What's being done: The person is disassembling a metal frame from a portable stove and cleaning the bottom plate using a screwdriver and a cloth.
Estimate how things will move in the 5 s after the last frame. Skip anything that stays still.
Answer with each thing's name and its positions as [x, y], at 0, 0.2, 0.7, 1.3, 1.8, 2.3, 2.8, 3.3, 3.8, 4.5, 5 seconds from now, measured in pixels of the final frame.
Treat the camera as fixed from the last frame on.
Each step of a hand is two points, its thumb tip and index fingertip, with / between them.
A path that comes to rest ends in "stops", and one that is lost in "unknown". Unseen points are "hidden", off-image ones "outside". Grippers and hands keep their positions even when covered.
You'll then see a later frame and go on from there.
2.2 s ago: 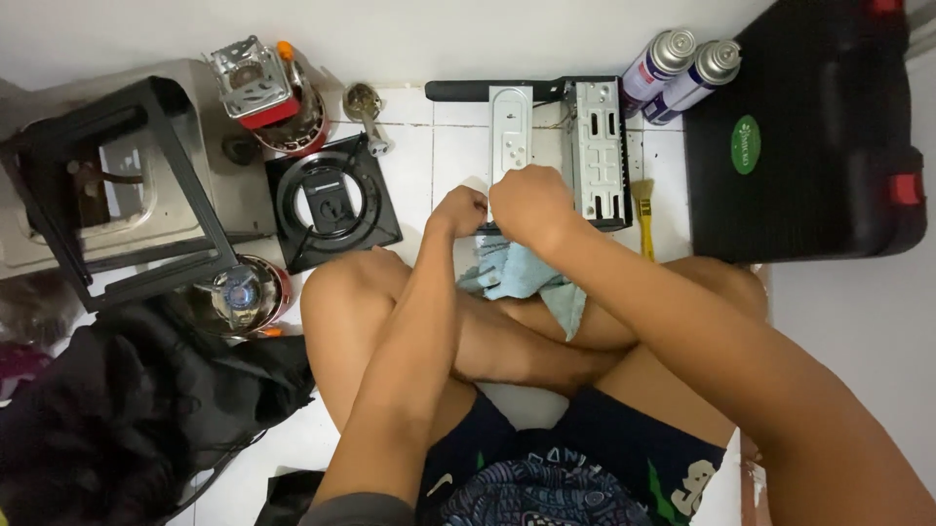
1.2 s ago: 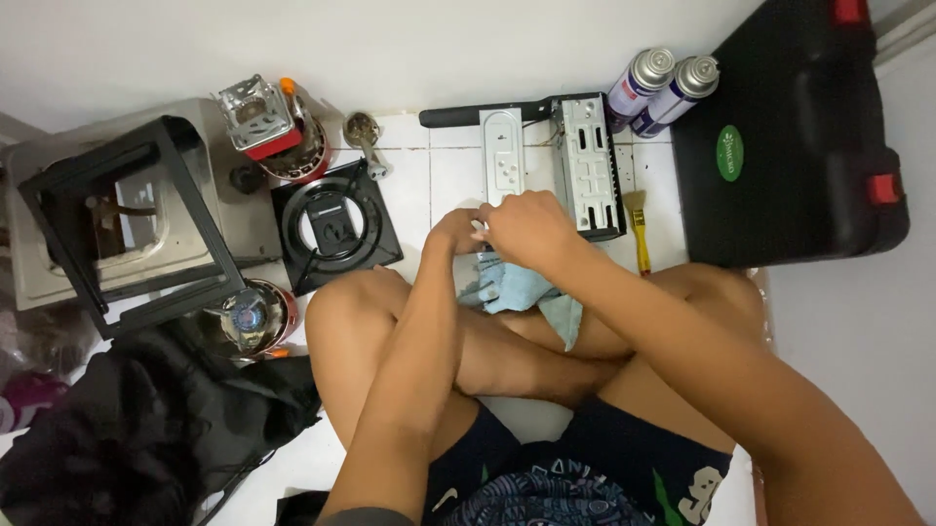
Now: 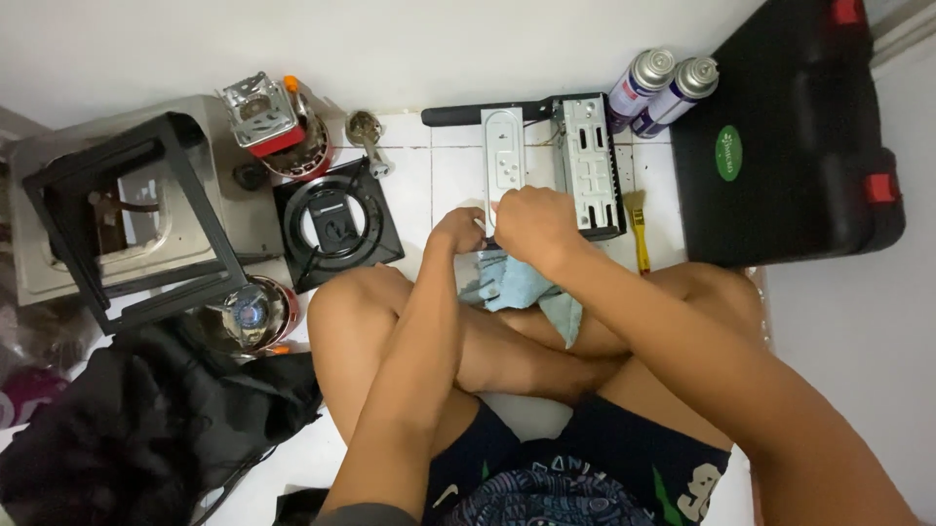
right hand: [502, 203]/[519, 220] [499, 209]/[509, 223] [509, 223]/[503, 228] [496, 201]/[527, 222] [513, 218]/[524, 242] [518, 221]/[534, 236] [496, 225]/[507, 232] [488, 235]/[514, 244] [494, 236]/[482, 232] [508, 237]/[499, 236] [520, 229]/[516, 226]

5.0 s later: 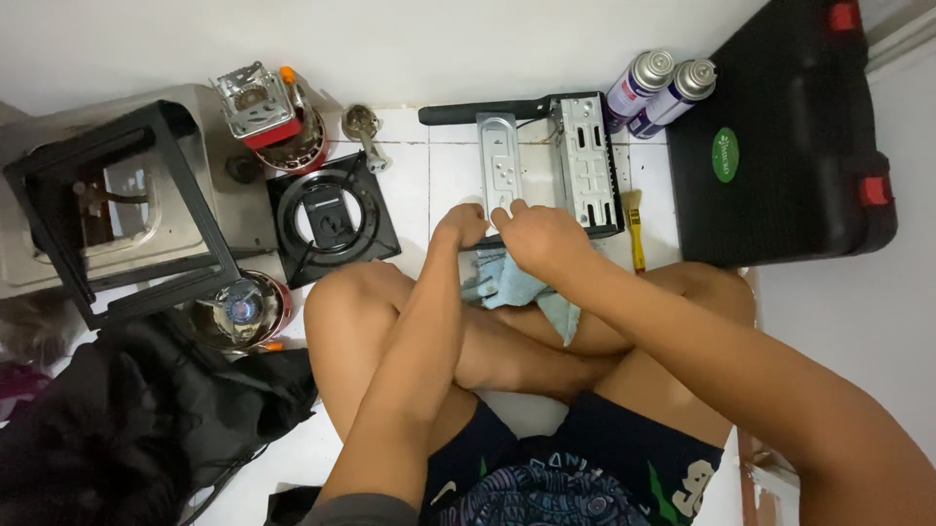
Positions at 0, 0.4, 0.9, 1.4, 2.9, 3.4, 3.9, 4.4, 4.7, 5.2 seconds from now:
red-handled screwdriver: hidden hidden hidden [546, 240] [483, 231] [538, 220] [581, 225] [580, 232] [578, 233] [570, 232]
left hand: [486, 223]/[480, 221] [485, 223]/[480, 220] [486, 224]/[480, 219] [487, 225]/[481, 223] [482, 231]/[481, 231] [482, 230]/[479, 226] [495, 215]/[495, 207] [551, 242]/[557, 236] [529, 237]/[524, 233] [346, 203]/[340, 196]
right hand: [519, 225]/[515, 222] [524, 226]/[521, 229] [523, 225]/[517, 226] [538, 249]/[542, 237] [494, 245]/[495, 239] [525, 227]/[530, 226] [557, 240]/[556, 247] [561, 233]/[562, 243] [562, 230]/[551, 239] [556, 239]/[543, 250]

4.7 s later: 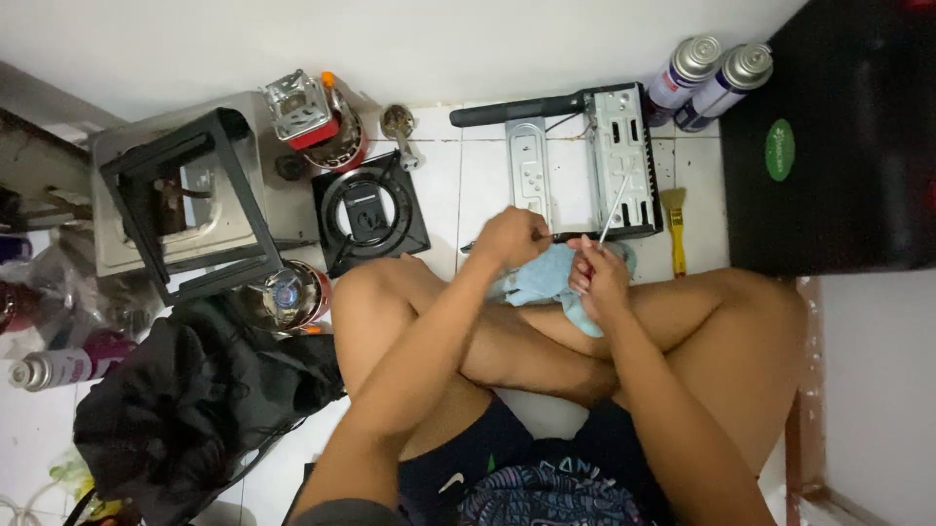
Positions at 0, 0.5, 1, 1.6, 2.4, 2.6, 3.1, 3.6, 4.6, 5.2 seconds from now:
silver metal bottom plate: [529, 175] [529, 175] [529, 175] [529, 175] [529, 175] [529, 175] [529, 175] [528, 174] [496, 185] [441, 177]
red-handled screwdriver: [603, 238] [588, 223] [560, 213] [569, 217] [569, 301] [646, 334] [629, 344] [611, 314] stops
left hand: [547, 242]/[545, 236] [377, 203]/[373, 196] [382, 186]/[382, 191] [385, 186]/[386, 186] [494, 231]/[483, 213] [518, 253]/[516, 232] [509, 251]/[512, 238] [497, 249]/[500, 243] [497, 244]/[500, 247] [521, 257]/[518, 244]
right hand: [584, 235]/[573, 244] [577, 244]/[564, 255] [574, 246]/[560, 255] [574, 243]/[561, 249] [577, 315]/[570, 293] [676, 324]/[674, 296] [652, 349]/[651, 321] [513, 191]/[557, 158] [499, 199]/[504, 197] [448, 170]/[448, 176]

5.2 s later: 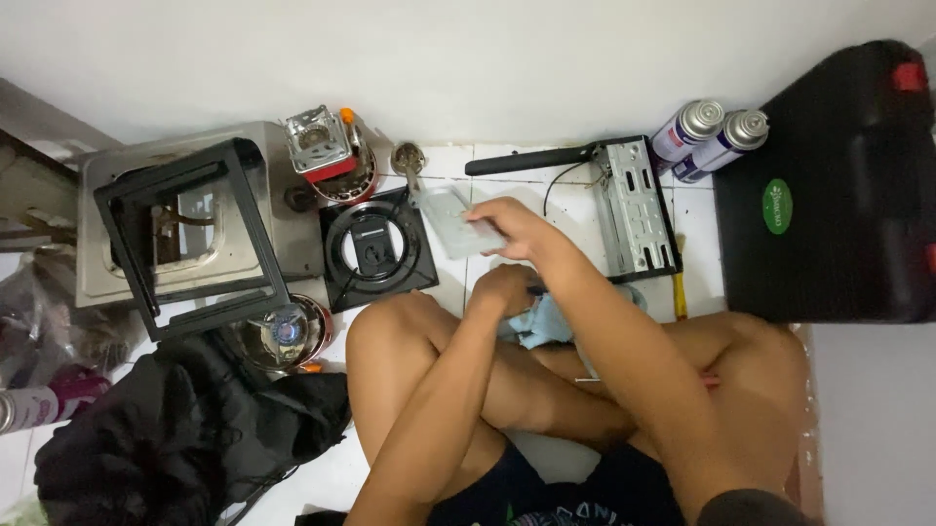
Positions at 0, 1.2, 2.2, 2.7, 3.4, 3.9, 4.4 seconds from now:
silver metal bottom plate: [459, 221] [503, 251] [506, 256] [535, 279] [556, 300] [512, 270] [519, 278]
light blue cloth: [546, 321] [546, 321] [627, 328] [616, 278] [612, 286] [650, 301] [661, 305]
black and silver stove chassis: [614, 209] [632, 216] stops
left hand: [533, 301]/[529, 288] [458, 203]/[521, 197] [444, 223]/[537, 200] [488, 240]/[575, 234] [558, 297]/[588, 287] [508, 276]/[543, 208] [515, 281]/[556, 224]
right hand: [467, 215]/[464, 220] [653, 306]/[657, 299] [681, 326]/[669, 339] [616, 278]/[612, 268] [617, 251]/[591, 281] [734, 273]/[688, 280] [676, 297]/[688, 243]

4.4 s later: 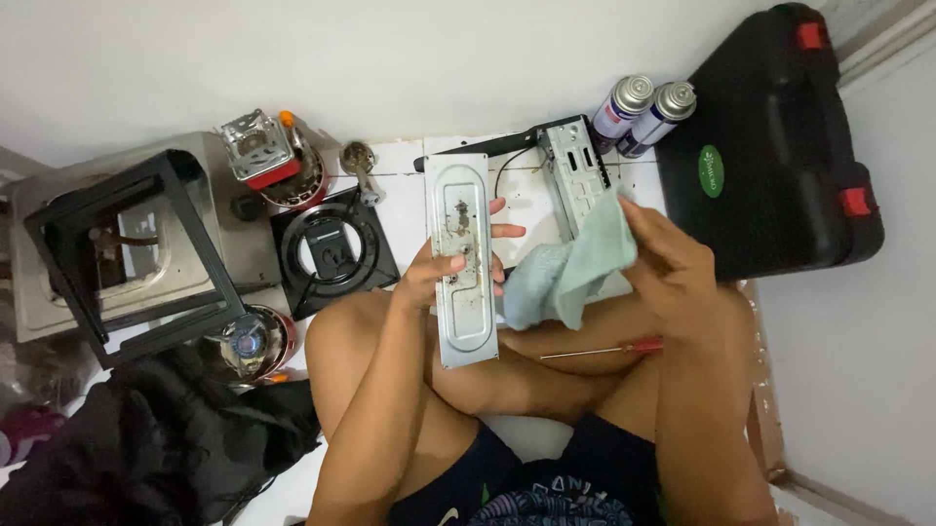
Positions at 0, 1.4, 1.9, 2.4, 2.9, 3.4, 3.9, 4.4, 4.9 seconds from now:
silver metal bottom plate: [462, 259] [491, 283] [473, 262] [470, 259] [472, 259] [474, 261] [470, 260] [462, 257] [460, 256]
light blue cloth: [576, 267] [538, 245] [535, 292] [544, 309] [544, 303] [543, 300] [542, 296] [538, 301] [534, 315]
left hand: [459, 262]/[498, 201] [466, 240]/[522, 267] [451, 223]/[507, 232] [425, 214]/[517, 213] [426, 212]/[523, 226] [437, 217]/[521, 231] [431, 214]/[519, 230] [394, 210]/[518, 223] [391, 213]/[516, 222]
right hand: [612, 260]/[617, 205] [542, 240]/[533, 212] [528, 319]/[499, 308] [568, 272]/[549, 265] [571, 256]/[559, 269] [581, 241]/[566, 266] [579, 249]/[567, 247] [547, 256]/[555, 270] [599, 258]/[567, 304]

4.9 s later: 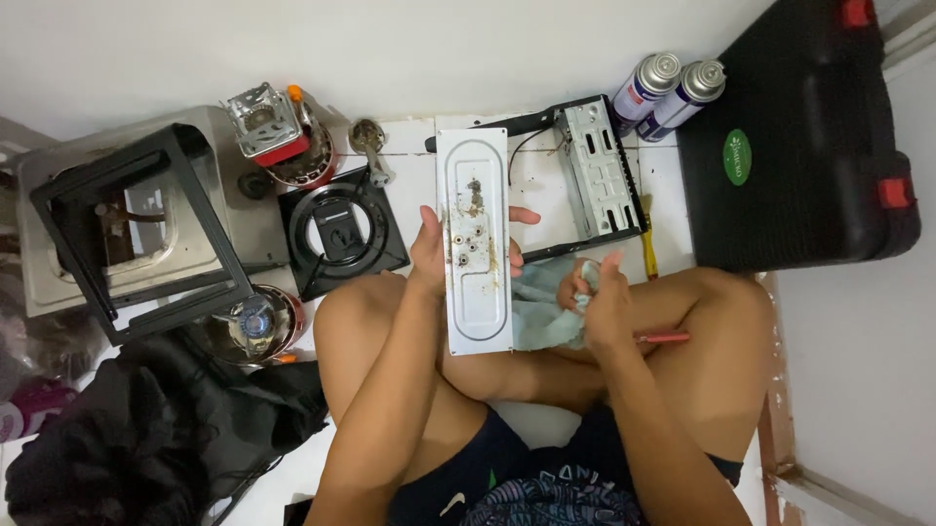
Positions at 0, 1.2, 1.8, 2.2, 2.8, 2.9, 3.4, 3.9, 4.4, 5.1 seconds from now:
silver metal bottom plate: [475, 241] [491, 256] [491, 252] [491, 253] [492, 247] [494, 245] [496, 244] [502, 235] [519, 249] [494, 245]
light blue cloth: [548, 304] [567, 272] [563, 271] [560, 280] [549, 289] [550, 290] [544, 299] [527, 301] [555, 245] [560, 289]
left hand: [405, 196]/[534, 208] [456, 212]/[540, 235] [456, 211]/[541, 224] [438, 208]/[549, 222] [445, 204]/[544, 211] [446, 201]/[544, 211] [472, 205]/[530, 218] [466, 196]/[500, 182] [493, 198]/[522, 191] [443, 188]/[534, 224]
right hand: [617, 247]/[583, 293] [571, 248]/[592, 237] [580, 232]/[591, 227] [565, 240]/[578, 246] [548, 253]/[560, 259] [548, 257]/[562, 261] [553, 258]/[566, 261] [501, 296]/[503, 284] [571, 198]/[587, 190] [576, 239]/[589, 241]

